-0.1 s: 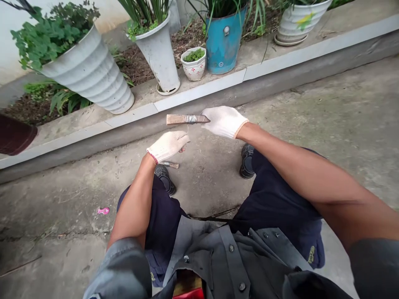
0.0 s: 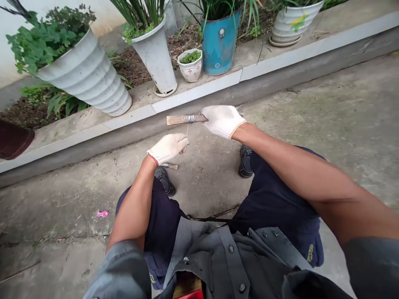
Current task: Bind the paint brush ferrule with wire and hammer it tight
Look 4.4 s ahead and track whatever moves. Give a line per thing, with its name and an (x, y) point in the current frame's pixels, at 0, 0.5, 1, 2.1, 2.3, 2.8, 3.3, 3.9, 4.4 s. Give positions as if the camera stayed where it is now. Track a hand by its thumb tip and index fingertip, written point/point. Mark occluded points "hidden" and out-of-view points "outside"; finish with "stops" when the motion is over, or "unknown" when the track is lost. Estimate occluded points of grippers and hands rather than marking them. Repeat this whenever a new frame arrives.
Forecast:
wooden handle wrapped with wire: (194, 118) (203, 119) (206, 136) (197, 153) (196, 163) (202, 114) (190, 143) (205, 122) (195, 132)
thin metal wire: (188, 130) (196, 134) hidden hidden hidden hidden hidden hidden hidden
left hand: (188, 141)/(185, 151) (195, 143)/(193, 151) (191, 142)/(191, 149) (186, 140)/(185, 148) (187, 144)/(185, 151) (196, 140)/(193, 149) (191, 142)/(187, 150) (191, 138)/(190, 145) (194, 140)/(189, 147)
right hand: (203, 123)/(206, 121) (215, 123)/(213, 120) (218, 138)/(216, 136) (212, 152)/(209, 151) (207, 161)/(207, 160) (212, 120)/(212, 119) (202, 145)/(205, 146) (213, 127)/(213, 124) (207, 147)/(209, 140)

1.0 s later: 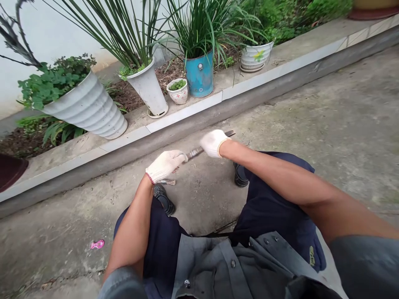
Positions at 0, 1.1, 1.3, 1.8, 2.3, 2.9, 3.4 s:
wooden handle wrapped with wire: (198, 150) (192, 167) (192, 177) (193, 132) (184, 158) (196, 138) (187, 149)
right hand: (209, 152)/(208, 149) (206, 165)/(203, 164) (202, 174)/(202, 173) (202, 137)/(202, 136) (195, 160)/(199, 160) (204, 142)/(204, 139) (199, 161)/(200, 155)

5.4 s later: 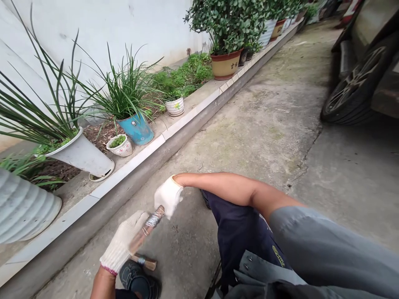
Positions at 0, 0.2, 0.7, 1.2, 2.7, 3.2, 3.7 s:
wooden handle wrapped with wire: (152, 223) (136, 198) (154, 193) (141, 213) hidden hidden hidden
short wooden stick with wire coil: (142, 261) (143, 261) (143, 262) (143, 261) outside hidden hidden
left hand: (149, 219)/(149, 227) (147, 211)/(146, 227) (148, 216)/(150, 225) (147, 214)/(148, 226) (156, 221)/(159, 228) (158, 231)/(162, 230) (155, 223)/(159, 227)
right hand: (152, 213)/(154, 208) (149, 209)/(154, 201) (164, 194)/(164, 191) (160, 217)/(161, 211) unknown

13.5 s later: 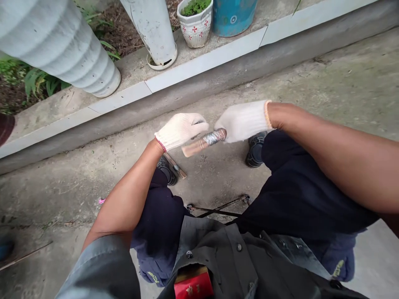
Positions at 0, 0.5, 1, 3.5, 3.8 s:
wooden handle wrapped with wire: (210, 140) (222, 99) (212, 114) hidden (211, 88)
short wooden stick with wire coil: (175, 166) (184, 158) (182, 160) (180, 174) (180, 174)
left hand: (206, 124)/(202, 132) (209, 125)/(205, 133) (207, 125)/(206, 133) (204, 123)/(199, 132) (213, 127)/(210, 135)
right hand: (225, 138)/(231, 136) (231, 103)/(236, 102) (218, 132)/(223, 130) unknown

